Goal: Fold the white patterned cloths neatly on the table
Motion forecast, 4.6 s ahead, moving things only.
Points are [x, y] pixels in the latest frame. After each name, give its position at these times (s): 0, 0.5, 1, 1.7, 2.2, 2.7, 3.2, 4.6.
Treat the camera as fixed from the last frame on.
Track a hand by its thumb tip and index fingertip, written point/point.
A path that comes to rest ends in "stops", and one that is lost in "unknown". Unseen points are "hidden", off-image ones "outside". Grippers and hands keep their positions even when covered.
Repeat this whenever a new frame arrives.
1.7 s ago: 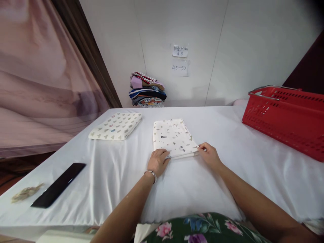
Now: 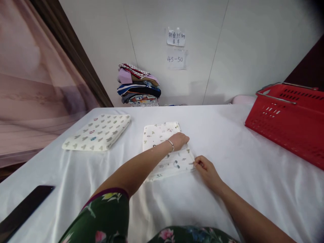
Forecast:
left hand: [184, 143]/[186, 144] [185, 144]/[185, 144] [180, 134]/[183, 134] [177, 130]/[178, 131] [176, 129]/[180, 129] [178, 129]/[179, 131] [178, 130]/[184, 125] [201, 159]/[199, 162]
right hand: [196, 163]/[197, 166] [192, 163]/[195, 167] [192, 163]/[195, 170] [192, 163]/[195, 169] [192, 164]/[195, 169] [192, 164]/[195, 170] [191, 165]/[194, 170] [176, 127]/[178, 128]

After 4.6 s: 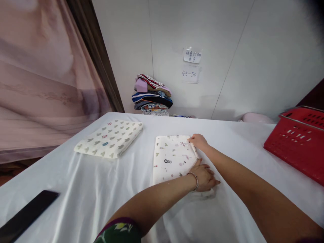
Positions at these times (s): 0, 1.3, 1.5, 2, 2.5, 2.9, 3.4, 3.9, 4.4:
left hand: [220, 183]/[215, 185] [201, 165]/[193, 151] [202, 167]/[195, 153] [187, 163]/[185, 156] [167, 142]/[161, 144] [164, 144]/[157, 142] [211, 187]/[201, 166] [212, 187]/[205, 169] [204, 168]/[199, 171]
right hand: [189, 140]/[191, 142] [192, 136]/[191, 136] [183, 139]/[183, 131] [179, 144]/[182, 136] [180, 142]/[183, 137] [180, 141]/[183, 136] [181, 142]/[183, 137] [185, 147]/[184, 141] [208, 166]/[207, 168]

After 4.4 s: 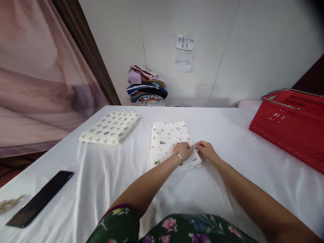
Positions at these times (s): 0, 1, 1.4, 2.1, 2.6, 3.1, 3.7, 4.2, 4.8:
left hand: [193, 147]/[189, 150] [192, 148]/[192, 149] [191, 147]/[192, 149] [192, 146]/[192, 148] [192, 147]/[193, 149] [188, 141]/[191, 140] [189, 139]/[191, 140] [190, 138]/[187, 139] [188, 130]/[184, 130]
right hand: [196, 145]/[195, 147] [195, 149]/[194, 151] [193, 154]/[193, 153] [198, 160]/[201, 159] [196, 160]/[201, 162] [198, 157]/[203, 162] [198, 157]/[203, 162] [197, 155]/[197, 156] [195, 157]/[191, 157]

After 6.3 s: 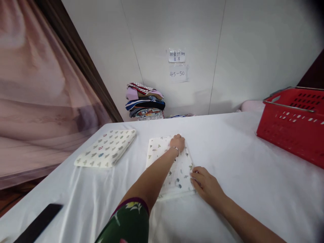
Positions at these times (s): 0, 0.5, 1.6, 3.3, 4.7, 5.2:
white cloth with small mixed prints: [169, 165] [169, 165] [170, 165] [180, 177] stops
left hand: [184, 141]/[185, 142] [186, 167]/[187, 158] [190, 184]/[194, 175] [153, 168]/[153, 164] [150, 162]/[147, 159] [150, 163]/[147, 156]
right hand: [194, 179]/[189, 179] [194, 181]/[189, 179] [182, 149]/[188, 144] [183, 142]/[185, 141] [185, 139]/[186, 136] [183, 140]/[183, 135]

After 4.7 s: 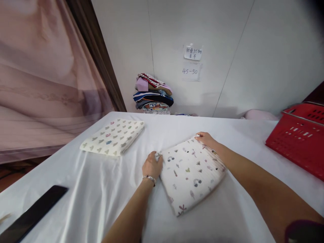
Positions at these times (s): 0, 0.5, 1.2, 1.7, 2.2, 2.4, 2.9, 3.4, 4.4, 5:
left hand: [160, 156]/[156, 152] [160, 157]/[157, 149] [160, 157]/[163, 153] [160, 157]/[162, 153] [160, 157]/[162, 154] [160, 157]/[162, 153] [160, 157]/[162, 153] [160, 158]/[162, 153] [165, 164]/[166, 163] [167, 163]/[165, 165]
right hand: [196, 138]/[195, 135] [194, 139]/[193, 133] [184, 146]/[185, 138] [189, 145]/[190, 136] [188, 146]/[189, 138] [184, 158]/[184, 146] [197, 158]/[198, 149] [213, 158]/[215, 150] [209, 153]/[209, 145] [191, 135]/[188, 131]

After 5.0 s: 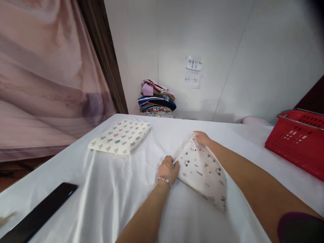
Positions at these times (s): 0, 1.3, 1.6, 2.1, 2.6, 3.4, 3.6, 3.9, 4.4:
right hand: [196, 136]/[193, 133] [194, 135]/[193, 135] [192, 136]/[192, 131] [185, 149]/[186, 142] [205, 222]/[196, 193] [221, 147]/[224, 145] [222, 147]/[224, 145] [217, 170]/[216, 161] [221, 205]/[211, 188]

